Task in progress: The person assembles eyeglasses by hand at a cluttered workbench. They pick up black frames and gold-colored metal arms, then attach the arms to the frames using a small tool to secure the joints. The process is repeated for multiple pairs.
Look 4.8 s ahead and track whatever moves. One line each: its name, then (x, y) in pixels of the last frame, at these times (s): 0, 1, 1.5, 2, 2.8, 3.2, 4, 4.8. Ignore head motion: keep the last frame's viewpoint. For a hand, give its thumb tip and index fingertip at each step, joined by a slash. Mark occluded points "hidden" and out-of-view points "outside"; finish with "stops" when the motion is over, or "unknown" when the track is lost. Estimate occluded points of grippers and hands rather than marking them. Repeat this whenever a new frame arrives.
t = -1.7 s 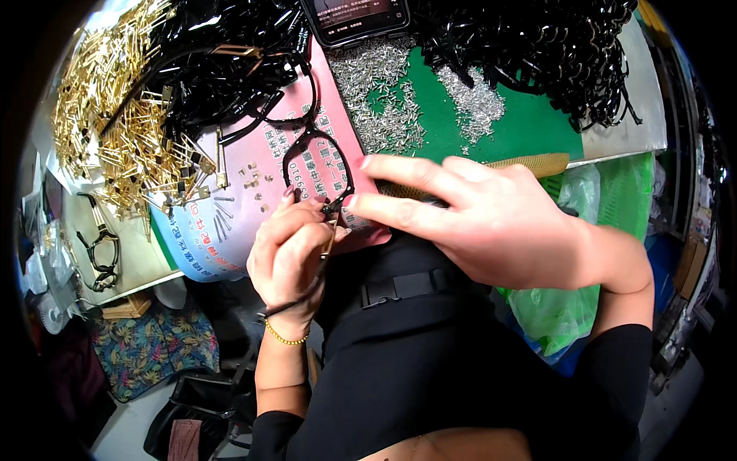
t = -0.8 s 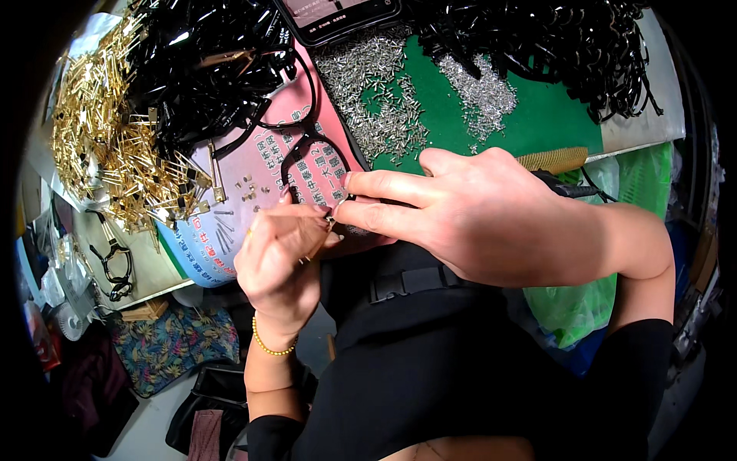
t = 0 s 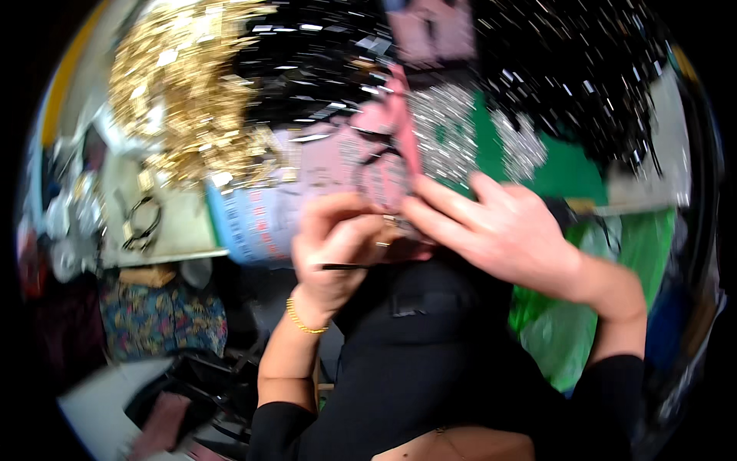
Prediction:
black electric screwdriver: (550, 212) (533, 214) (525, 214) (562, 147) (579, 155) (561, 150) (554, 245) (541, 226)
black and gold temple arm: hidden hidden hidden hidden hidden hidden (477, 242) (433, 145)
left hand: (387, 226)/(385, 219) (325, 323)/(331, 323) (224, 186)/(227, 180) (280, 271)/(281, 267) (268, 174)/(261, 160) (274, 185)/(273, 162) (464, 257)/(489, 229) (438, 203)/(445, 185)
right hand: (452, 229)/(427, 200) (518, 217)/(491, 204) (521, 238)/(502, 216) (569, 163)/(565, 137) (580, 164)/(574, 142) (568, 165)/(568, 148) (521, 255)/(533, 248) (535, 231)/(529, 185)

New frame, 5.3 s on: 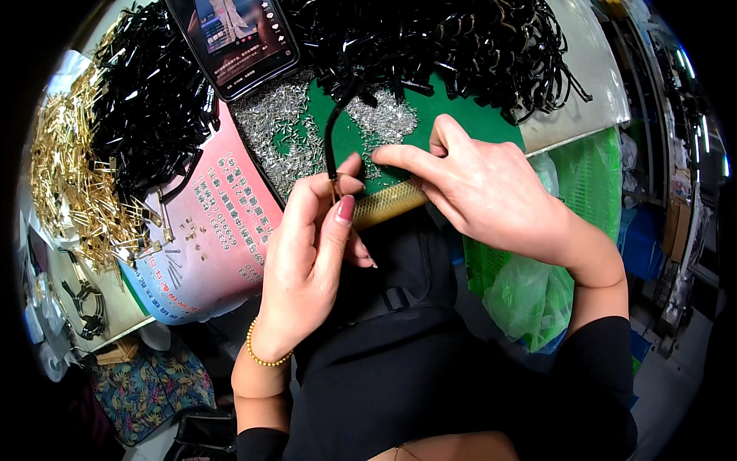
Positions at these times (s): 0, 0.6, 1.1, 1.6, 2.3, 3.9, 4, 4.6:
black electric screwdriver: (423, 207) (407, 217) (399, 215) (357, 204) (295, 189) hidden hidden hidden
black and gold temple arm: (329, 144) (320, 149) (347, 166) (184, 223) (198, 203) (287, 219) (288, 220) (269, 258)
black and gold temple arm: hidden hidden hidden hidden (266, 205) (338, 123) (340, 126) (311, 156)
left hand: (343, 205)/(350, 191) (316, 212)/(325, 193) (324, 219)/(316, 184) (179, 228)/(159, 223) (174, 229)/(165, 221) (337, 188)/(344, 164) (338, 188)/(345, 165) (313, 215)/(324, 195)
right hand: (435, 181)/(393, 153) (383, 232)/(350, 185) (385, 238)/(364, 182) (214, 198)/(203, 183) (291, 214)/(276, 179) (439, 189)/(401, 162) (440, 190)/(401, 163) (423, 190)/(377, 159)

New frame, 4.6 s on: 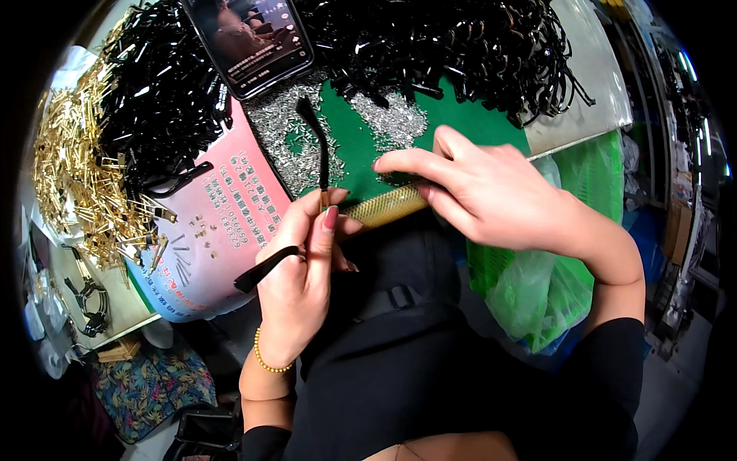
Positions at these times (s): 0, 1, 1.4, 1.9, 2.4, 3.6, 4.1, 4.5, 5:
black electric screwdriver: hidden hidden (580, 168) hidden hidden (364, 203) (358, 199) (353, 202) (451, 163)
black and gold temple arm: (280, 256) (195, 300) (197, 330) (230, 334) (302, 311) (216, 203) (232, 178) (230, 180) (238, 176)
black and gold temple arm: (322, 156) (164, 202) (140, 239) (173, 226) (299, 186) (220, 178) (235, 163) (227, 154) (239, 152)
black eyeglass frame: hidden (606, 86) (601, 62) (268, 246) (263, 229) (289, 287) (300, 285) stops
left hand: (324, 214)/(335, 195) (217, 225)/(223, 196) (196, 254)/(189, 218) (222, 240)/(221, 212) (298, 220)/(304, 193) (255, 205)/(259, 196) (268, 212)/(262, 197) (261, 201)/(262, 190) (267, 207)/(267, 196)
right hand: (431, 190)/(387, 159) (553, 88)/(564, 105) (582, 85)/(582, 102) (344, 273)/(352, 237) (415, 205)/(357, 179) (380, 222)/(307, 213) (369, 217)/(297, 206) (362, 218)/(293, 205) (332, 209)/(297, 182)

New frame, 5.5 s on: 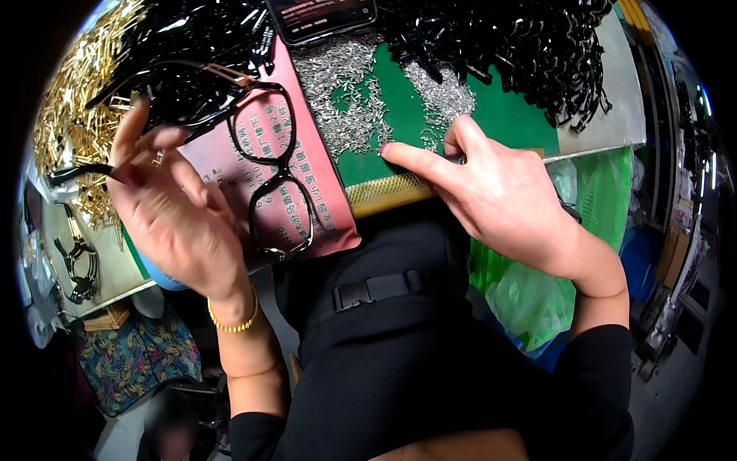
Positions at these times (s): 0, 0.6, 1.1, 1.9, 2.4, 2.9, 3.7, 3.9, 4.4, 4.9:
black electric screwdriver: (482, 151) (458, 157) (519, 184) (509, 176) (507, 174) (515, 176) (521, 176) (519, 173) (485, 170) (482, 166)
black and gold temple arm: (98, 171) (179, 254) (246, 302) (260, 316) (268, 324) (273, 323) (262, 316) (288, 233) (258, 293) (255, 219)
black and gold temple arm: (173, 65) (173, 65) (145, 53) (138, 62) (136, 64) (139, 59) (138, 53) (145, 52) (148, 50) (167, 56)
black eyeglass frame: (282, 171) (282, 171) (273, 135) (273, 135) (272, 134) (275, 124) stops
left hand: (128, 169)/(144, 109) (261, 291)/(254, 291) (303, 240)/(279, 242) (300, 245)/(286, 238) (308, 249)/(293, 243) (288, 230)/(289, 231) (295, 236)/(291, 229) (295, 237)/(296, 231) (307, 229)/(285, 229) (292, 221)/(283, 219)
right hand: (455, 182)/(403, 150) (451, 175)/(389, 134) (397, 216)/(324, 200) (403, 221)/(321, 208) (403, 216)/(332, 212) (401, 216)/(327, 201) (395, 215)/(329, 199) (395, 212)/(330, 199) (359, 204)/(326, 183) (358, 204)/(329, 187)

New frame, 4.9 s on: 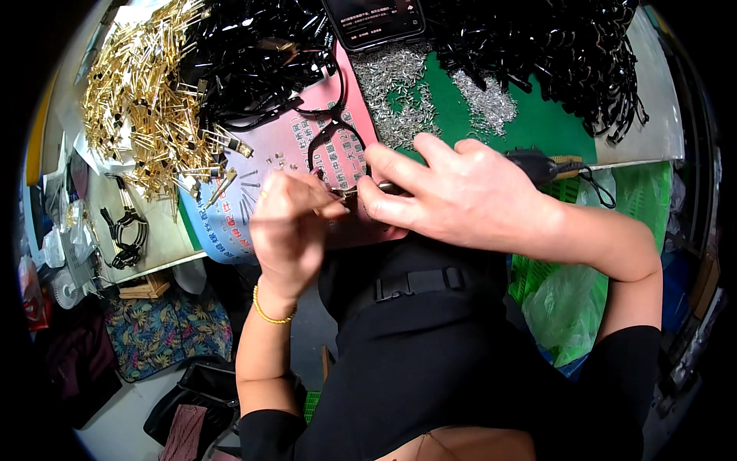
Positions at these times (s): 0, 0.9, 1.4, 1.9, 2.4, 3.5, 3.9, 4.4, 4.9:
black electric screwdriver: (521, 168) (487, 194) (502, 182) (492, 175) (508, 77) (494, 230) (512, 161) hidden hidden
black eyeglass frame: (336, 118) (182, 343) (141, 233) (127, 224) stops
black and gold temple arm: hidden hidden hidden hidden hidden (458, 233) (434, 153) (455, 143) (419, 129)
left hand: (345, 208)/(338, 203) (194, 313)/(185, 317) (147, 233)/(127, 240) (200, 197)/(190, 193) (207, 191)/(202, 189) (418, 248)/(457, 216) (415, 206)/(413, 163) (439, 188)/(436, 150) (416, 185)/(407, 146)
right hand: (406, 196)/(381, 178) (457, 173)/(462, 177) (496, 173)/(489, 173) (458, 189)/(459, 184) (527, 104)/(531, 84) (494, 243)/(504, 224) (530, 176)/(508, 147) (528, 182)/(498, 150) (521, 181)/(489, 147)

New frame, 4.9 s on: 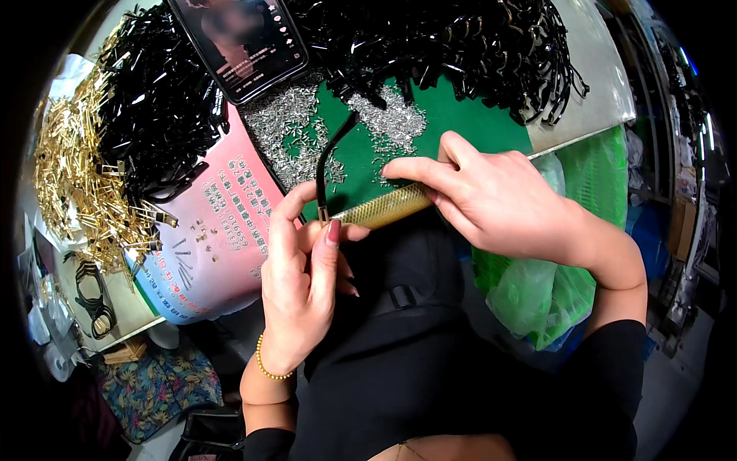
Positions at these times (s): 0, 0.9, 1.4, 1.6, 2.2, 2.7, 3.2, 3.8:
black electric screwdriver: hidden hidden (443, 239) (447, 245) (408, 224) (292, 201) (243, 183) (484, 145)
black and gold temple arm: (322, 167) (322, 163) (339, 151) (363, 155) (337, 153) (173, 248) (194, 229) (192, 236)
left hand: (328, 227)/(315, 187) (328, 220)/(339, 209) (338, 220)/(337, 201) (348, 216)/(341, 196) (331, 220)/(323, 203) (185, 250)/(169, 227) (173, 229)/(166, 207) (165, 223)/(153, 207)
right hand: (445, 193)/(402, 168) (437, 194)/(390, 166) (395, 229)/(369, 194) (400, 235)/(385, 207) (381, 232)/(355, 188) (294, 216)/(282, 181) (240, 214)/(217, 191) (461, 150)/(469, 143)

